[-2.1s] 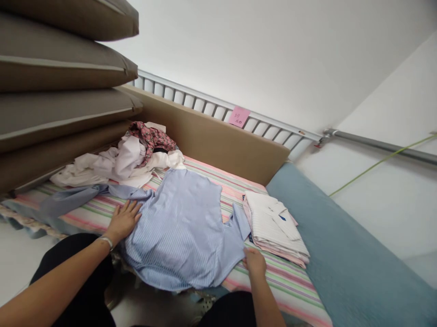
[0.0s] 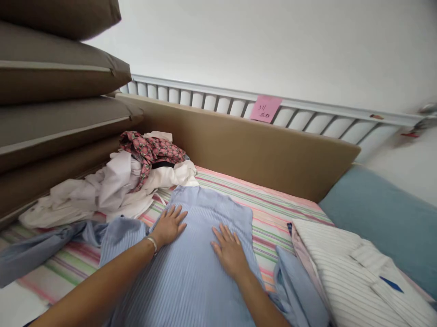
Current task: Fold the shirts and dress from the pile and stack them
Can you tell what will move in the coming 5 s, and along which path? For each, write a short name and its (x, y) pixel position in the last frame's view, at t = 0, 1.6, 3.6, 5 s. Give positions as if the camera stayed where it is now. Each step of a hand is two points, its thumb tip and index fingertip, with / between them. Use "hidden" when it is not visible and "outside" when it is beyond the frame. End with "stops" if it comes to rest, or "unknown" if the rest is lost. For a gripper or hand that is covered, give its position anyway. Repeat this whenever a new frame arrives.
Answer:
light blue striped shirt: (193, 263) (201, 264) (193, 290) (174, 304)
left hand: (185, 226)/(187, 214) (201, 198)/(201, 190) (189, 261)/(189, 260) unknown
right hand: (212, 243)/(213, 229) (224, 228)/(225, 217) (256, 238)/(252, 240) outside

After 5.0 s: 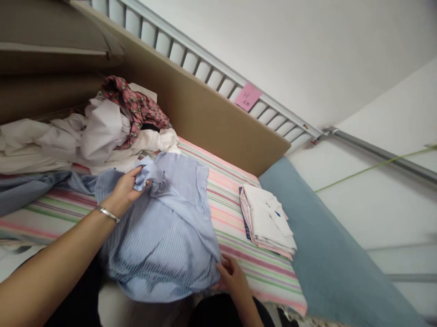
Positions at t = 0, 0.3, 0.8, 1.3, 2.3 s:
right hand: (221, 260)/(221, 254) (220, 267)/(218, 265) (199, 270)/(194, 257) (199, 276)/(194, 267) (200, 263)/(195, 259)

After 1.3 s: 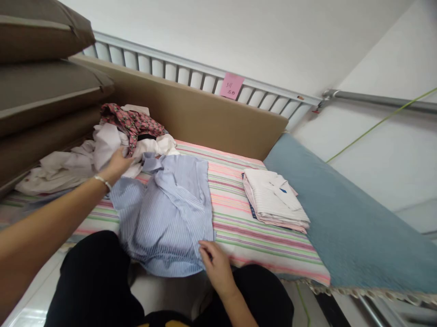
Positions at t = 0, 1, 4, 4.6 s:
light blue striped shirt: (167, 215) (172, 218) (177, 203) (180, 211)
left hand: (139, 156)/(136, 147) (193, 237)/(189, 236) (143, 155)/(142, 157) (153, 202)/(152, 206)
right hand: (202, 250)/(198, 244) (203, 241)/(199, 239) (192, 217)/(189, 220) (194, 218)/(190, 220)

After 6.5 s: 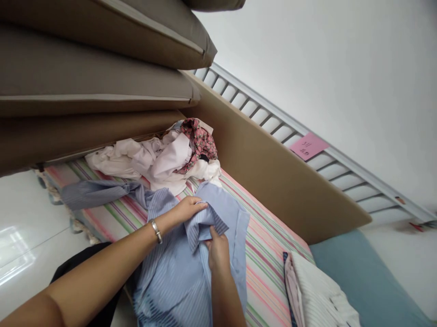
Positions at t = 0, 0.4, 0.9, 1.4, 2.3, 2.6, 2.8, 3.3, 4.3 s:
light blue striped shirt: (191, 256) (191, 255) (192, 253) (192, 251) (196, 251) (198, 251) (196, 248) (192, 249) (192, 250)
left hand: (210, 204)/(199, 210) (199, 196)/(192, 203) (206, 217)/(207, 206) (193, 206)/(199, 203) (225, 290)/(226, 274) (220, 316)/(217, 288) (219, 314)/(218, 289) (218, 320)/(216, 313) (221, 319)/(217, 312)

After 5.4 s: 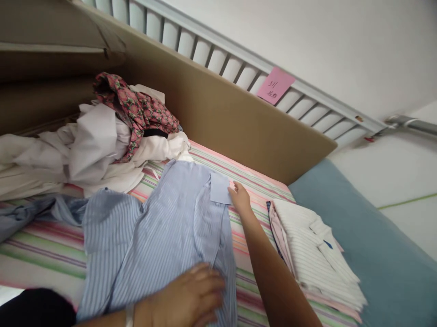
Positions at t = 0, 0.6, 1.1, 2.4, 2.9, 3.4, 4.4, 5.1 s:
light blue striped shirt: (171, 247) (173, 275) (166, 273) (169, 235) (186, 234) (176, 226) (180, 293) (185, 309)
left hand: (217, 308)/(224, 299) (181, 244)/(188, 237) (148, 235)/(155, 228) (154, 226)/(140, 237) (199, 254)/(193, 260) (196, 248)/(186, 255) (158, 259)/(165, 252) outside
right hand: (228, 189)/(229, 185) (214, 279)/(216, 292) (217, 275)/(219, 268) (175, 170)/(176, 173) (201, 183)/(200, 186) unknown

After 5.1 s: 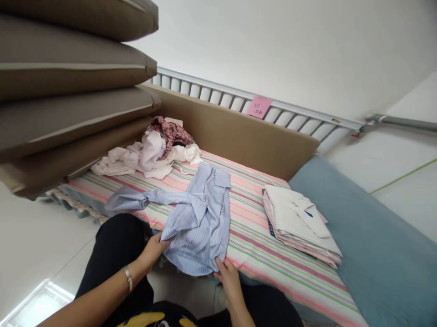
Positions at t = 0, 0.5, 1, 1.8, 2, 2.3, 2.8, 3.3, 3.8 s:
light blue striped shirt: (199, 223) (201, 224) (198, 221) (196, 217) (196, 216) stops
left hand: (175, 238)/(173, 236) (174, 245)/(172, 241) (174, 243)/(175, 237) (127, 195)/(125, 196) (140, 187)/(136, 191) (165, 188)/(161, 192) (155, 202)/(159, 201) (163, 195)/(160, 200) (152, 195)/(160, 191)

